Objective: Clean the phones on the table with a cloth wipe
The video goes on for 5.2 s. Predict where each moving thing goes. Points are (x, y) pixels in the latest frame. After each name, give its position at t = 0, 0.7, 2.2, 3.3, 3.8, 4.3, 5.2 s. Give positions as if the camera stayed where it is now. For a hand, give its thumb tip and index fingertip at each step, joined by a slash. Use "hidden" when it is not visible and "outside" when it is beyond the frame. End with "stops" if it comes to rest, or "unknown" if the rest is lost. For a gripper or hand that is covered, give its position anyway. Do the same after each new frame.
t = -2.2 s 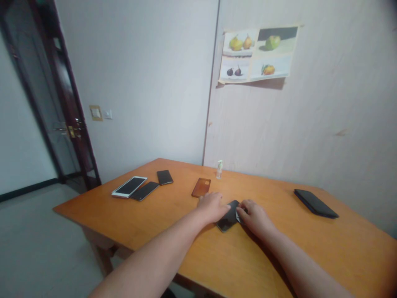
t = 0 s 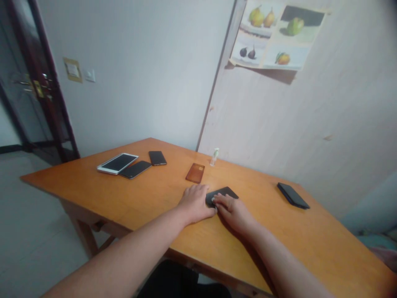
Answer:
small white cloth wipe: (215, 199) (229, 193) hidden (214, 190) (220, 187) (224, 186) (227, 188)
right hand: (221, 204)/(214, 201) (231, 196)/(229, 197) unknown

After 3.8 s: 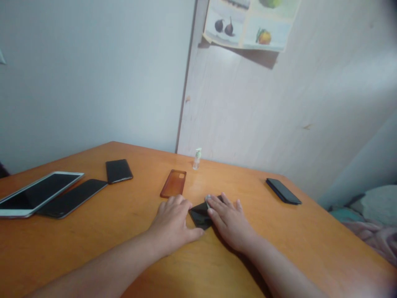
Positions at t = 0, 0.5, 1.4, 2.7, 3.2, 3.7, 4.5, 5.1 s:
small white cloth wipe: (208, 201) (212, 198) (216, 199) (211, 214) (229, 205) (223, 198) (209, 202) (195, 209)
left hand: (201, 231)/(193, 213) (202, 231)/(193, 213) (202, 232)/(194, 213) (203, 232)/(194, 213) (203, 231)/(194, 213) (202, 231)/(195, 212) (202, 231)/(195, 212) (201, 229)/(195, 198)
right hand: (211, 212)/(207, 201) (213, 209)/(209, 200) (216, 210)/(213, 199) (223, 232)/(211, 217) (233, 219)/(226, 209) (227, 209)/(222, 198) (210, 213)/(207, 203) (203, 223)/(198, 208)

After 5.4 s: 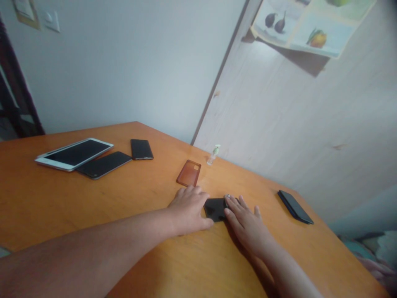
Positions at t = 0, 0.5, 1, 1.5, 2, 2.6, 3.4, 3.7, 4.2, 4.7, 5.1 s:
small white cloth wipe: (227, 198) (223, 203) (211, 213) (226, 210) (230, 209) (238, 204) (227, 200) (214, 202) (241, 208) (241, 204) (243, 205)
left hand: (212, 223)/(210, 202) (210, 222)/(209, 204) (207, 217)/(207, 208) (214, 221)/(209, 206) stops
right hand: (226, 212)/(225, 200) (226, 221)/(223, 204) (222, 240)/(212, 215) (231, 230)/(224, 213) (232, 226)/(226, 211) (234, 219)/(233, 207) (228, 215)/(223, 203) (222, 218)/(215, 203) (242, 215)/(234, 209) (240, 212)/(237, 209) (242, 212)/(238, 209)

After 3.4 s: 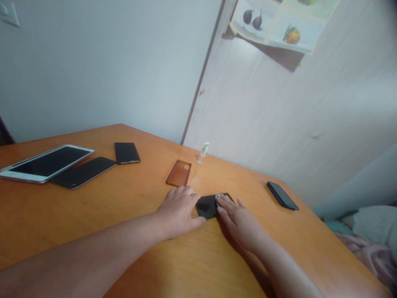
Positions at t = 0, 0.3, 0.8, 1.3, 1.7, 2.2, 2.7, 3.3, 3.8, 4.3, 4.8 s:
small white cloth wipe: (218, 197) (204, 200) (231, 203) (232, 199) (234, 200) (224, 196) (222, 195) (205, 197) (204, 200) (211, 204) (228, 199)
right hand: (219, 212)/(214, 200) (213, 215)/(206, 201) (232, 210)/(225, 205) (231, 207)/(229, 205) (232, 207)/(229, 205) (222, 207)/(219, 199) (219, 208)/(217, 197) (209, 213)/(203, 200) (209, 216)/(204, 203) (218, 221)/(209, 210) (234, 202)/(229, 194)

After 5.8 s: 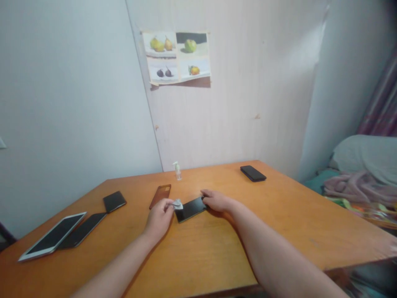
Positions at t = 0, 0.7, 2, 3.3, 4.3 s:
small white cloth wipe: (178, 204) (172, 208) (178, 213) hidden hidden
left hand: (174, 205)/(176, 205) (168, 207)/(174, 204) (187, 236)/(186, 217) (210, 233)/(198, 210) (208, 226)/(196, 207)
right hand: (205, 203)/(200, 192) (204, 230)/(204, 211) (202, 226)/(204, 211) stops

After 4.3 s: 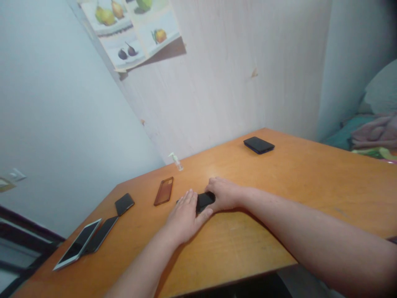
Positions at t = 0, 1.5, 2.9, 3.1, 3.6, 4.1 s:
small white cloth wipe: hidden (182, 212) (195, 206) (195, 207) (200, 203) (202, 199)
left hand: (211, 214)/(198, 196) (197, 243)/(187, 213) (208, 225)/(199, 201) (206, 230)/(197, 202) (214, 227)/(202, 199) (218, 220)/(204, 195)
right hand: (206, 213)/(209, 198) (207, 215)/(208, 197) (211, 216)/(211, 196) (214, 213)/(214, 195) stops

